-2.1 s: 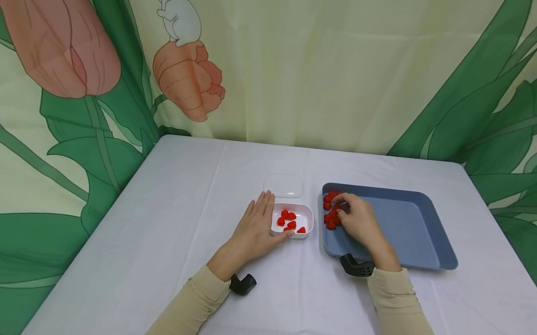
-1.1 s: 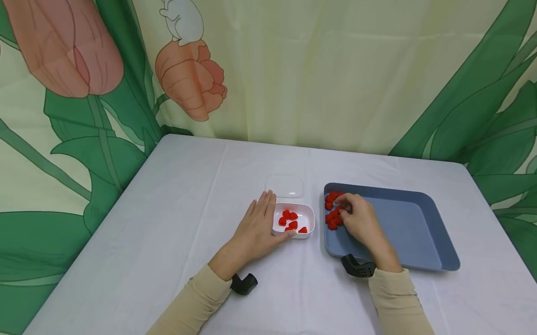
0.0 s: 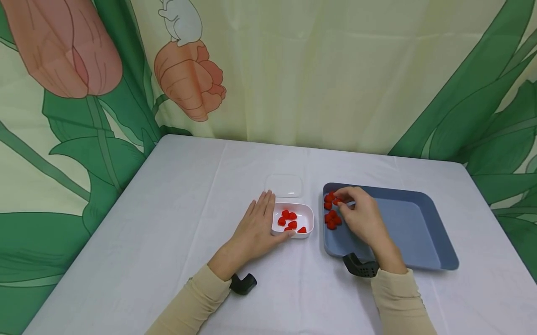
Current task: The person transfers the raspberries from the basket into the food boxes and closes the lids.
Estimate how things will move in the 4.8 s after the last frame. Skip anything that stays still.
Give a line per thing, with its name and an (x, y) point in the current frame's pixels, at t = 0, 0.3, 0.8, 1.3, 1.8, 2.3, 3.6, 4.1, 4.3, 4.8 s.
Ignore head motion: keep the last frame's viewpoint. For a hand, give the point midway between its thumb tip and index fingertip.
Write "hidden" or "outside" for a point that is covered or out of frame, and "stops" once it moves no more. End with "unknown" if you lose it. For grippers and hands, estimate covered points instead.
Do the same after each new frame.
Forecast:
red raspberry: (337, 201) (334, 198) (328, 200) (318, 204) (308, 209) (305, 212) (303, 223) stops
right hand: (341, 201) (339, 198) (332, 200) (321, 204) (310, 209) (305, 213) (323, 203) (337, 199) (337, 200) (339, 205)

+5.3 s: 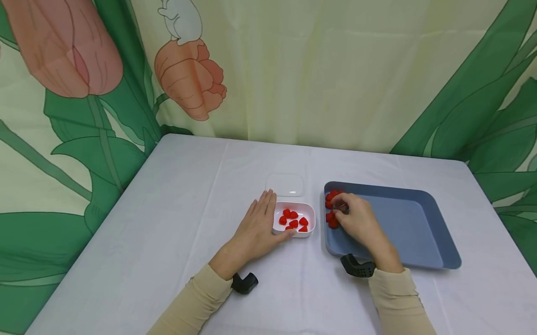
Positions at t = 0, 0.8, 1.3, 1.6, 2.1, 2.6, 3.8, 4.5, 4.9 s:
red raspberry: (335, 211) (335, 211) (335, 211) (335, 210) (336, 206) (334, 203) (307, 208) (296, 213) (292, 217)
right hand: (337, 209) (336, 210) (337, 209) (338, 209) (338, 206) (337, 202) (308, 207) (294, 214) (291, 215)

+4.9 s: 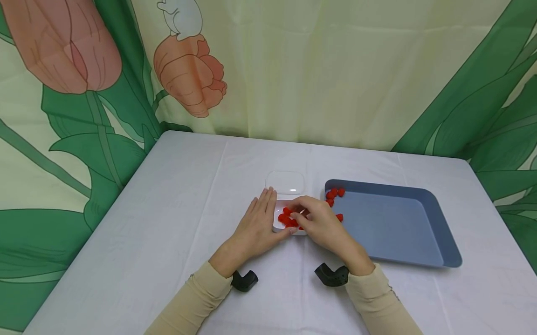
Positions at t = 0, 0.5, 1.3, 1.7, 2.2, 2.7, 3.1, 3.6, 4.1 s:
right hand: (292, 212) (298, 209) (315, 203) (325, 199) (336, 198) (340, 200) (341, 205) (342, 211) (341, 215)

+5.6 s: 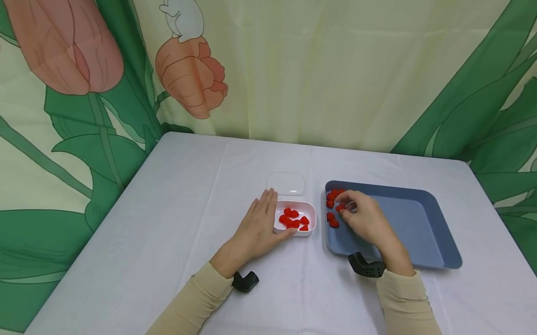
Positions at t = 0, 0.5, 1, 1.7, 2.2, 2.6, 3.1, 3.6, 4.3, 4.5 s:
red raspberry: (340, 207) (332, 204) (319, 203) (306, 207) (304, 209) stops
right hand: (344, 208) (336, 204) (323, 203) (308, 209) (305, 210) (306, 208) (321, 202) (333, 200) (339, 207) (339, 210)

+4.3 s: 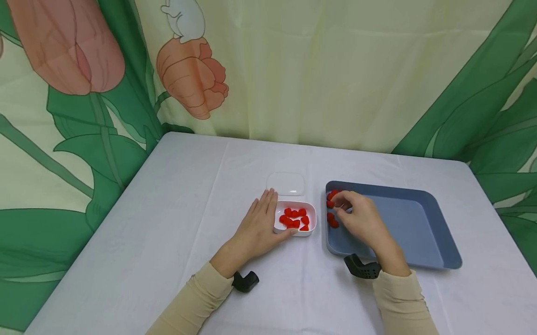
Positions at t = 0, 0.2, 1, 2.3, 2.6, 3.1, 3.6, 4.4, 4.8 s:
red raspberry: (335, 224) (335, 224) (335, 221) (336, 216) (333, 209) (325, 206) (311, 211) (309, 219) (309, 219)
right hand: (339, 207) (339, 210) (336, 215) (339, 211) (338, 206) (328, 203) (313, 210) (314, 209) (320, 206)

